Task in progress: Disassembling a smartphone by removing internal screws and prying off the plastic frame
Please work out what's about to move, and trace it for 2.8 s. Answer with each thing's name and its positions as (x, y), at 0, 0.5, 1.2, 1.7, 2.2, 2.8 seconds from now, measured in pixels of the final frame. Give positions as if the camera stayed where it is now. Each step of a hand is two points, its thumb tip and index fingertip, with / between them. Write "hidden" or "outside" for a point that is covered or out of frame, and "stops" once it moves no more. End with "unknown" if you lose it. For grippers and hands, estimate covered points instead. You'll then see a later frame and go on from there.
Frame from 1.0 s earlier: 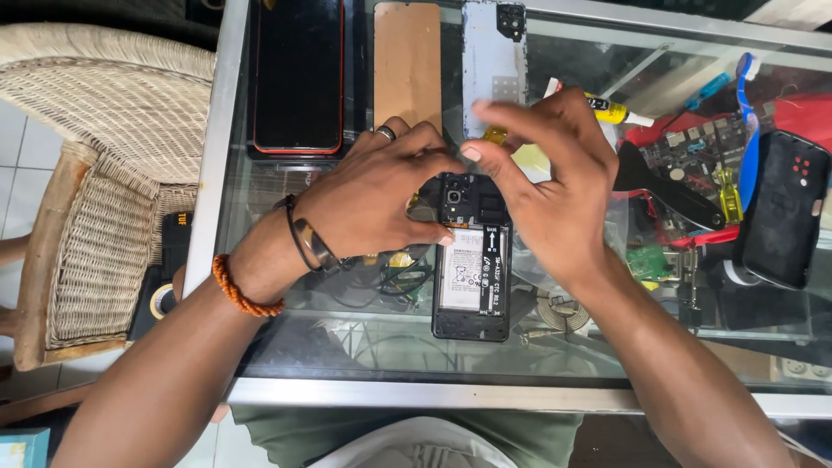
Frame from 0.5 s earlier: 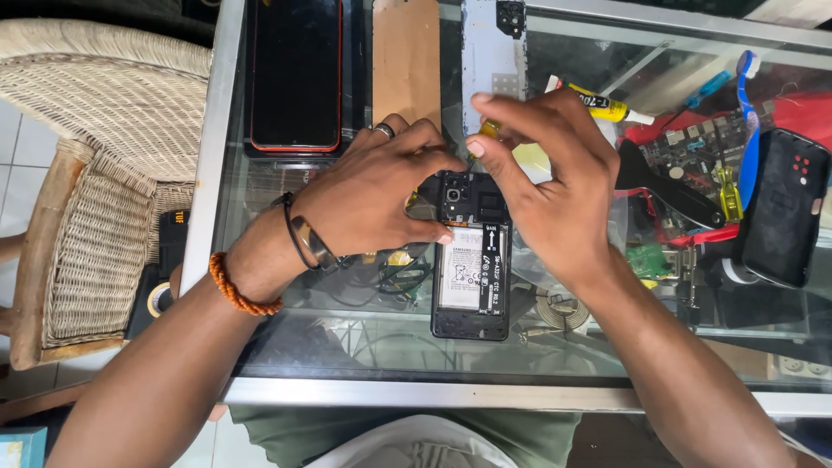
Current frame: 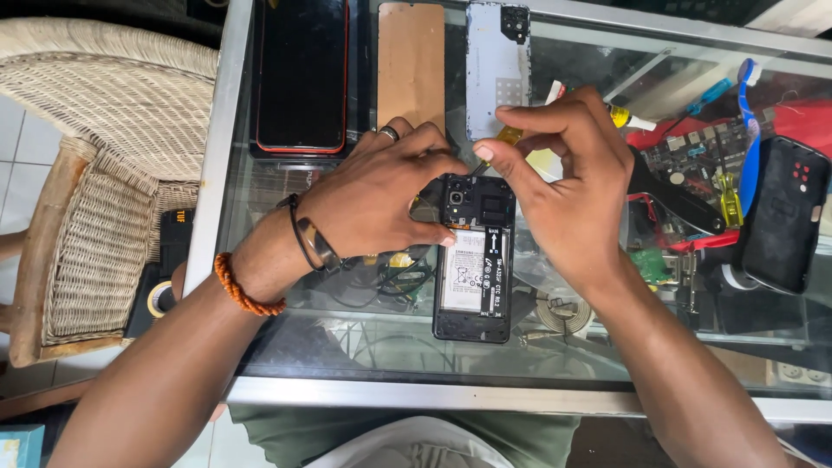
right hand: (481, 146)/(509, 117) (495, 137)/(492, 96) (496, 135)/(497, 103) (513, 137)/(498, 98) (496, 139)/(492, 107) (486, 144)/(493, 106)

